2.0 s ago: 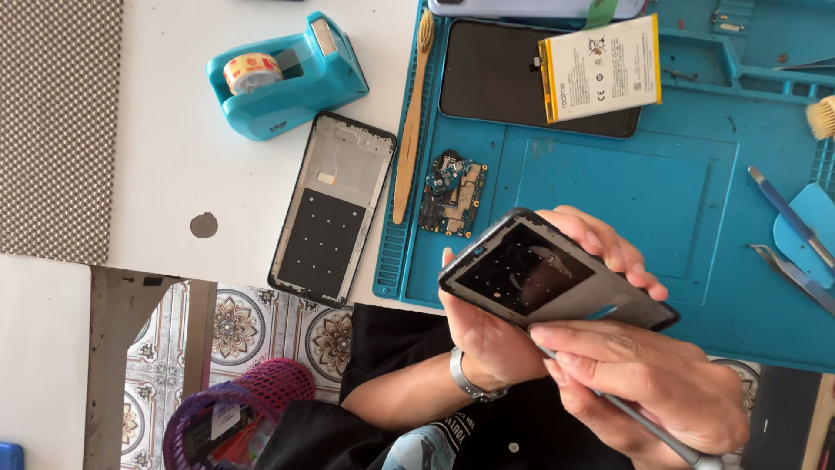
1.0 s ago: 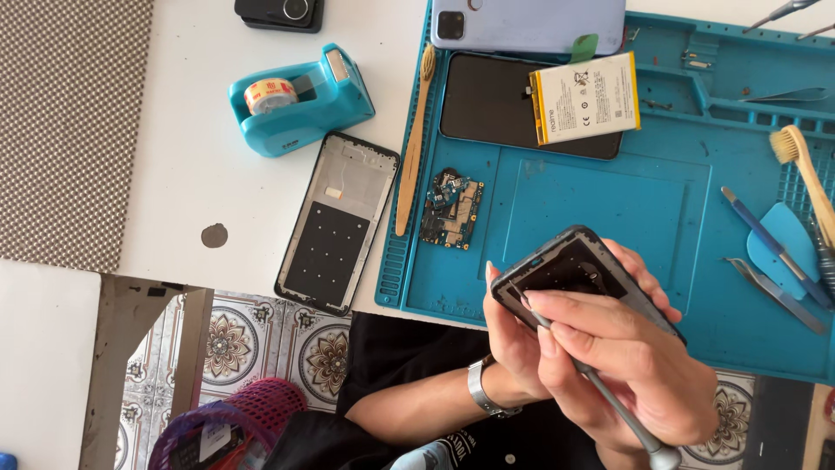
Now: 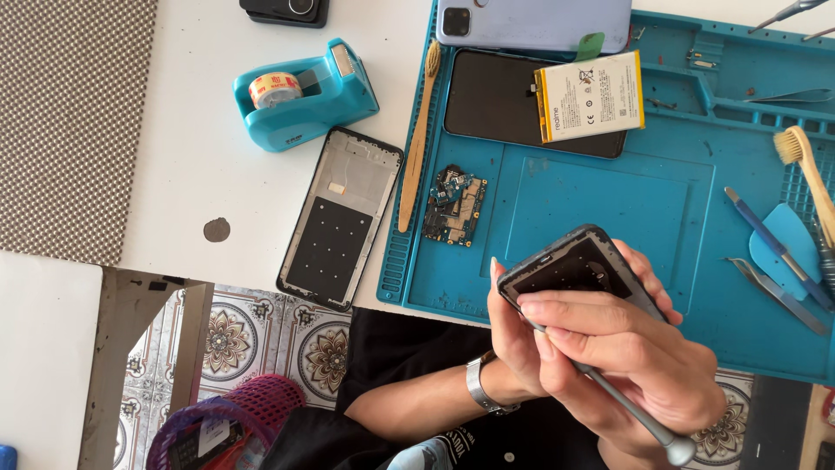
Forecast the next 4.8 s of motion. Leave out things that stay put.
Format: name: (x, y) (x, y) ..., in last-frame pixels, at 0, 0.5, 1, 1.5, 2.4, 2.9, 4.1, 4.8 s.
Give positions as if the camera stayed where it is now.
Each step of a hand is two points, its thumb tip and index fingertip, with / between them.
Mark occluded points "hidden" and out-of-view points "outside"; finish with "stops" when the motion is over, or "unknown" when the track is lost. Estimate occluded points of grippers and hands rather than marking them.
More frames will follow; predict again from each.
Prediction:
phone mid-frame with scuffed black pad and slot: (591, 290) (588, 288) (587, 293) (512, 267) (542, 279) (679, 269) (601, 290) (596, 294)
gray precision screwdriver: (611, 389) (613, 389) (619, 401) (640, 400) (659, 303) outside (693, 286) (800, 208)
left hand: (493, 271)/(569, 283) (486, 257)/(608, 280) (479, 262)/(614, 282) (393, 266)/(532, 244) (513, 292)/(533, 220) (477, 247)/(497, 211) (553, 322)/(544, 225) (533, 339)/(535, 225)
right hand: (543, 337)/(560, 335) (540, 335)/(560, 336) (544, 349)/(566, 342) (577, 359)/(594, 366) (609, 305)/(615, 283) outside/(807, 316) (673, 286)/(696, 248) (768, 218)/(822, 165)

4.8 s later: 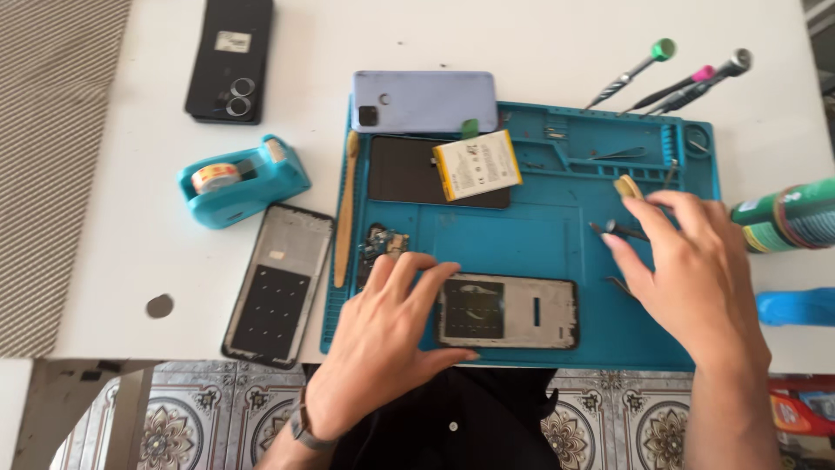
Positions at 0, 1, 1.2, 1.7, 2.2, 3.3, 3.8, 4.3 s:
phone mid-frame with scuffed black pad and slot: (506, 312) (404, 323) (402, 324) (393, 327) (390, 318) (419, 327) (422, 346) (442, 342)
gray precision screwdriver: (629, 232) hidden hidden hidden hidden hidden hidden (629, 251)
white and yellow phone battery: (476, 166) (502, 212) (512, 251) (513, 260) stops
phone display panel with orange flex cable: (425, 171) (425, 171) (425, 171) (425, 171) (436, 172) (456, 257) (457, 243) (519, 263)
blue phone back cover with black inside: hidden hidden hidden hidden (434, 170) (449, 216) (455, 178) (460, 186)
left hand: (466, 361)/(451, 264) (308, 311)/(393, 237) (305, 308)/(393, 238) (289, 316)/(380, 236) (290, 304)/(375, 231) (338, 304)/(417, 242) (334, 305)/(430, 254) (398, 316)/(489, 257)
right hand: (613, 242)/(631, 202) (536, 244)/(540, 192) (550, 281)/(553, 227) (466, 220)/(466, 167) (458, 222)/(468, 145) (472, 258)/(463, 210) (480, 172)/(487, 140) (578, 245)/(508, 282)

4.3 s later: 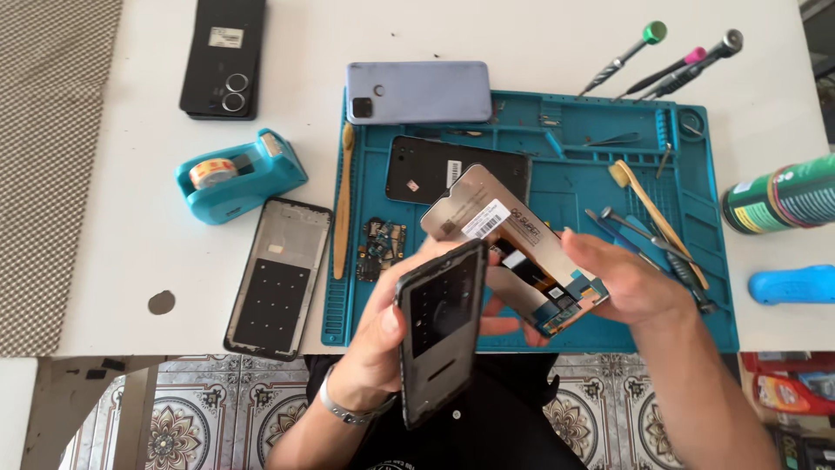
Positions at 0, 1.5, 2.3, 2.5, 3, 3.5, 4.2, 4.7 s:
phone mid-frame with scuffed black pad and slot: (441, 329) (495, 356) (487, 334) (477, 323) (415, 273) (416, 269) (425, 269) (437, 247)
phone display panel with orange flex cable: (515, 251) (689, 212) (658, 211) (677, 184) (687, 272) (667, 295) (621, 296) (671, 401)
left hand: (396, 304)/(486, 245) (442, 331)/(551, 294) (449, 254)/(545, 258) (421, 238)/(523, 243) (306, 292)/(406, 197) (333, 316)/(425, 206) (310, 292)/(423, 204) (310, 245)/(412, 199)
right hand: (573, 230)/(506, 271) (650, 317)/(622, 193) (613, 306)/(619, 181) (628, 285)/(633, 166) (715, 334)/(648, 212) (596, 368)/(602, 239) (576, 376)/(591, 246) (648, 419)/(598, 333)

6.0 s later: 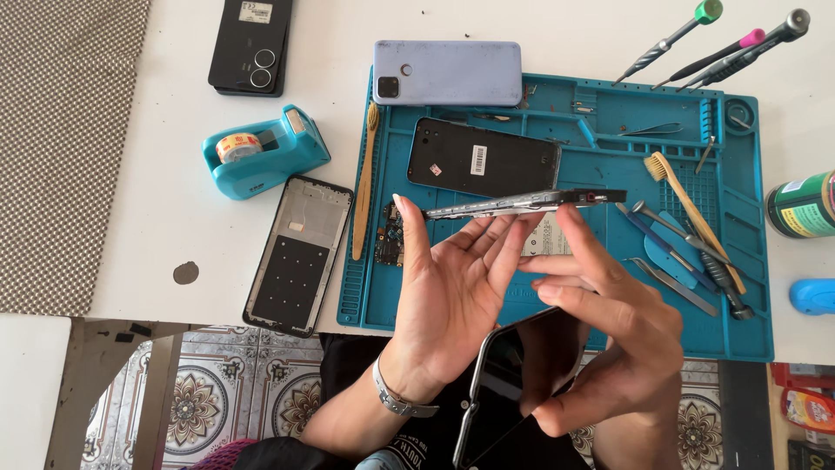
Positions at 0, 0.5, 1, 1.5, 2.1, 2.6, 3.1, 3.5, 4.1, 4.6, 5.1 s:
phone mid-frame with scuffed black pad and slot: (509, 205) (498, 198) (450, 216) (424, 245) (441, 246) (449, 230) (524, 197) (520, 195) (518, 200) (514, 201) (518, 194)
phone display panel with orange flex cable: (524, 385) (514, 307) (756, 322) (730, 372) (725, 376) (616, 414) (511, 382) (508, 373) (527, 375) (542, 379) (509, 351)
left hand: (391, 199)/(511, 206) (401, 207)/(469, 202) (369, 211)/(418, 165) (328, 290)/(422, 179) (329, 231)/(436, 172) (338, 232)/(415, 176) (402, 187)/(510, 210) (406, 191)/(508, 211) (402, 193)/(497, 213) (401, 195)/(493, 210) (410, 193)/(510, 207)
right hand: (536, 437)/(558, 279) (504, 351)/(553, 247) (733, 327)/(719, 240) (633, 422)/(677, 281) (630, 427)/(669, 279) (569, 441)/(576, 340) (516, 405)/(541, 287) (513, 393)/(542, 276) (526, 412)/(564, 285) (540, 412)/(565, 279) (506, 383)/(541, 269)

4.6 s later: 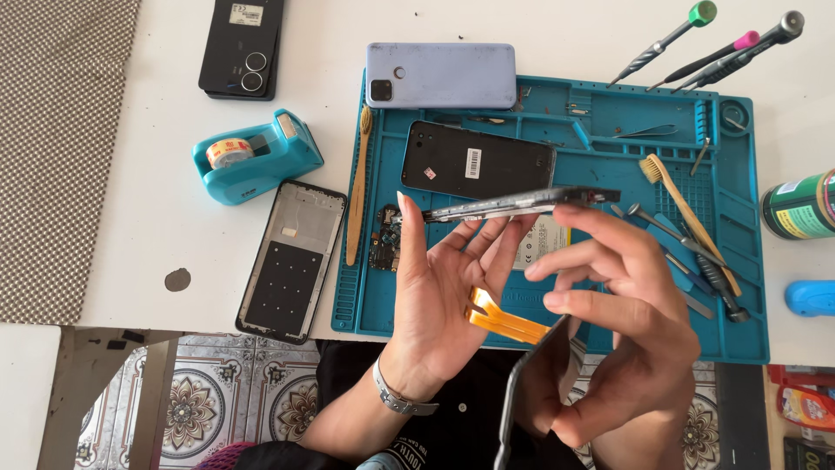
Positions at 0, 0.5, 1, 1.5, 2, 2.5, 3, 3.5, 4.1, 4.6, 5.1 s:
phone mid-frame with scuffed black pad and slot: (509, 205) (513, 198) (500, 223) (463, 223) (469, 228) (469, 239) (435, 227) (411, 240) (467, 287) (471, 287) (483, 301)
phone display panel with orange flex cable: (538, 389) (504, 359) (548, 328) (536, 372) (489, 377) (447, 363) (457, 390) (715, 425) (715, 435) (716, 433) (749, 434)
left hand: (395, 199)/(488, 213) (404, 198)/(506, 210) (403, 194)/(487, 205) (519, 260)/(442, 175) (521, 272)/(467, 196) (514, 267)/(506, 189) (431, 300)/(480, 181) (410, 340)/(476, 184) (500, 373)/(501, 233) (508, 368)/(503, 234) (517, 384)/(498, 250)
right hand: (536, 423)/(561, 287) (501, 392)/(536, 275) (566, 395)/(574, 261) (560, 446)/(538, 283) (488, 412)/(518, 303) (471, 375)/(522, 303) (475, 397)/(504, 329) (723, 450)/(734, 379) (674, 417)/(636, 385) (668, 420)/(645, 379) (719, 416)/(707, 374)

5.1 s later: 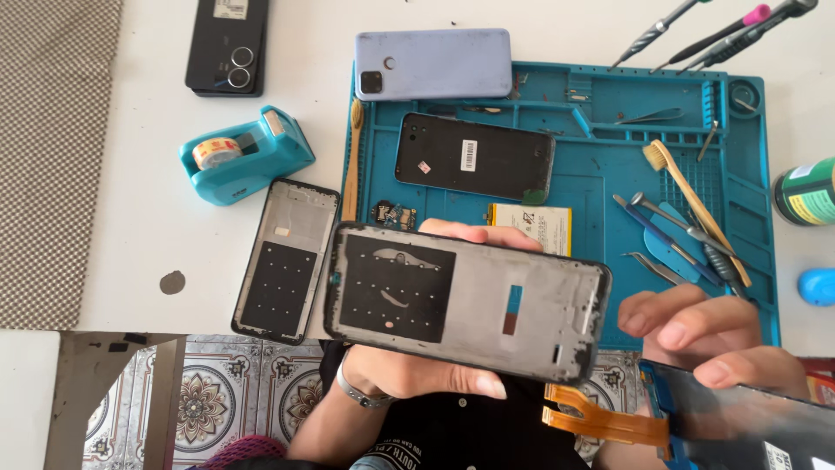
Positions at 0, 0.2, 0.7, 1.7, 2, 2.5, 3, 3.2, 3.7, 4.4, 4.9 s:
phone mid-frame with scuffed black pad and slot: (465, 300) (461, 305) (448, 289) (462, 290) (470, 284) (482, 289) (486, 307) (488, 311) (498, 300) (497, 273) (471, 296)
phone display panel with orange flex cable: (744, 428) (738, 420) (730, 407) (720, 343) (688, 334) (639, 306) (617, 327) (610, 322) (636, 261) (586, 298) (574, 289)
left hand: (500, 385)/(480, 246) (507, 384)/(482, 252) (500, 357)/(473, 230) (512, 344)/(497, 260) (514, 352)/(513, 288) (524, 362)/(516, 274) (532, 394)/(535, 292) (528, 397)/(534, 290) (544, 384)/(531, 299) (539, 386)/(519, 231) (535, 397)/(515, 256)
right hand: (714, 409)/(701, 366) (725, 388)/(686, 361) (743, 371)/(698, 352) (628, 376)/(671, 252) (606, 360)/(654, 245) (599, 357)/(625, 228) (629, 387)/(621, 247) (625, 391)/(617, 244) (627, 359)/(607, 228) (615, 377)/(586, 233) (611, 383)/(575, 237)

